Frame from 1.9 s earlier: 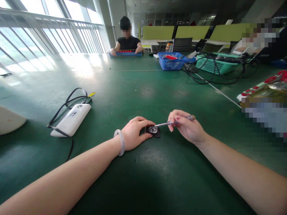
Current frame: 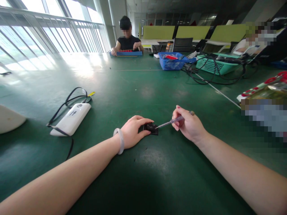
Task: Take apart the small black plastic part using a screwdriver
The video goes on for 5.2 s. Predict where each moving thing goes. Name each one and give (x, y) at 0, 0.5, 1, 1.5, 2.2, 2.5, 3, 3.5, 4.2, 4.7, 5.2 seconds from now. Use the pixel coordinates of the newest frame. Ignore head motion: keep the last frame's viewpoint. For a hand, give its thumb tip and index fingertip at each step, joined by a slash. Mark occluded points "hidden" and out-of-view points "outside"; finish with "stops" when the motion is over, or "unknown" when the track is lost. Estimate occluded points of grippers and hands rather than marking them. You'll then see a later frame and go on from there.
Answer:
clear-handled screwdriver: (175, 120) (173, 119) (177, 118) (178, 126) (183, 133) (177, 114) (178, 117) (186, 125) (186, 125) stops
black rectangular plastic frame: (149, 129) (149, 129) (149, 129) (148, 127) (148, 127) (147, 121) (138, 119) stops
round black insert with metal contacts: (151, 126) (150, 124) (157, 114) (157, 114) (157, 114) (157, 114) (162, 124) (161, 135) (151, 126) (145, 120) (149, 125)
left hand: (149, 131)/(153, 122) (150, 130)/(152, 120) (149, 131)/(152, 117) (148, 132)/(152, 121) (148, 131)/(151, 121) (147, 124)/(149, 114) (141, 119)/(143, 114) (157, 147)/(165, 131) (160, 154)/(170, 153) (142, 119)/(148, 116) (147, 126)/(151, 122)
right hand: (175, 107)/(176, 119) (178, 105)/(175, 118) (181, 103)/(177, 117) (176, 116)/(173, 131) (173, 131)/(176, 140) (171, 111)/(171, 115) (175, 109)/(173, 120) (186, 109)/(182, 128) (186, 110)/(181, 128) (185, 111)/(180, 128) (183, 111)/(179, 128)

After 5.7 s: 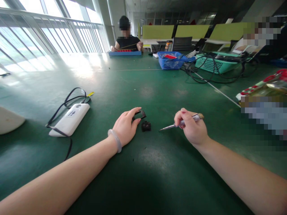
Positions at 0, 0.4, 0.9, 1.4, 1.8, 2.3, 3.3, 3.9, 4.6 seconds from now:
clear-handled screwdriver: (181, 124) (181, 124) (172, 131) (168, 145) (168, 138) (171, 120) (175, 121) (176, 121) (179, 125)
black rectangular plastic frame: (139, 115) (146, 125) (144, 126) (145, 127) (145, 126) (144, 127) (148, 135) stops
round black insert with metal contacts: (146, 124) (146, 124) (147, 125) (147, 125) (147, 125) (147, 124) (151, 133) stops
small black plastic housing: (146, 127) (146, 127) (146, 128) (147, 128) (147, 128) (147, 127) (151, 136) stops
left hand: (138, 119)/(140, 109) (146, 129)/(151, 115) (147, 131)/(150, 119) (147, 131)/(150, 119) (147, 131)/(150, 119) (146, 131)/(149, 118) (150, 139)/(155, 128) stops
right hand: (181, 110)/(177, 127) (181, 110)/(177, 127) (168, 127)/(167, 136) (160, 149)/(162, 148) (160, 144)/(162, 145) (170, 109)/(168, 121) (175, 109)/(174, 123) (177, 109)/(176, 124) (179, 115)/(176, 130)

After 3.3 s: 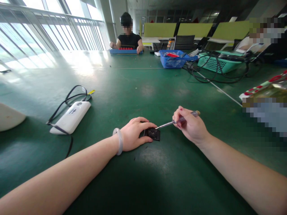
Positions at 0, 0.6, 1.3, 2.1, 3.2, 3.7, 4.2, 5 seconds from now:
clear-handled screwdriver: (178, 121) (179, 121) (182, 125) (176, 119) (180, 123) (181, 125) (177, 120) (174, 117)
right hand: (178, 108)/(176, 122) (180, 108)/(179, 123) (182, 115)/(179, 130) (175, 105)/(176, 120) (179, 114)/(178, 129) (176, 115)/(177, 131) (173, 108)/(177, 122) (174, 110)/(174, 116)

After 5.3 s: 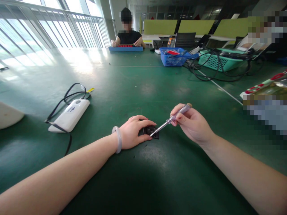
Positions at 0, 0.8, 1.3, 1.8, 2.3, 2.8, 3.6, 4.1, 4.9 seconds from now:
clear-handled screwdriver: (171, 119) (176, 113) (176, 118) (173, 112) (169, 114) (169, 114) (169, 115) (169, 115) (171, 117)
right hand: (176, 114)/(173, 116) (178, 110)/(182, 98) (180, 118)/(183, 100) (179, 105)/(180, 97) (176, 106)/(176, 101) (176, 105)/(177, 103) (175, 108)/(176, 106) stops

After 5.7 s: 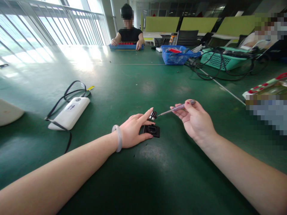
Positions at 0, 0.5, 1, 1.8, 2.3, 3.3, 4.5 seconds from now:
clear-handled screwdriver: (176, 109) (175, 120) (177, 126) (177, 127) (189, 106) (175, 112) (178, 110)
black rectangular plastic frame: (151, 131) (150, 131) (151, 130) (150, 130) (149, 118) (142, 118) hidden
round black insert with metal contacts: (153, 116) (159, 115) (159, 115) (159, 115) (159, 115) (151, 119) (152, 125)
left hand: (152, 135)/(154, 107) (151, 135)/(156, 119) (152, 135)/(157, 122) (152, 135)/(157, 121) (147, 122)/(153, 112) (143, 121)/(153, 116) (150, 125)/(155, 122)
right hand: (184, 100)/(187, 103) (177, 119)/(177, 114) (181, 125)/(181, 120) (178, 130)/(177, 126) (198, 105)/(203, 100) (177, 111)/(179, 108) (184, 109)/(187, 105)

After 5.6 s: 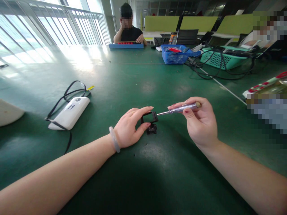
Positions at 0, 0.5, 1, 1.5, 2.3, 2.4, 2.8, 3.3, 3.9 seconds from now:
clear-handled screwdriver: (178, 109) (184, 118) (170, 141) (175, 129) (173, 112) (173, 113) (174, 113) (170, 112) (169, 115)
black rectangular plastic frame: (149, 118) (150, 127) (149, 125) (149, 124) (149, 126) (150, 127) (151, 130) stops
round black insert with metal contacts: (152, 127) (151, 126) (150, 123) (150, 122) (151, 124) (151, 125) (153, 128) stops
left hand: (148, 122)/(153, 108) (151, 133)/(156, 111) (150, 130)/(152, 119) (150, 129)/(151, 118) (150, 132)/(153, 120) (150, 134)/(154, 121) (150, 135)/(156, 123) (151, 135)/(155, 122) (150, 135)/(157, 120)
right hand: (183, 108)/(186, 104) (193, 118)/(195, 112) (174, 148)/(169, 155) (177, 133)/(175, 134) (178, 104)/(180, 103) (179, 104)/(180, 104) (180, 103)/(182, 103) (176, 105)/(178, 105) (176, 105)/(178, 105)

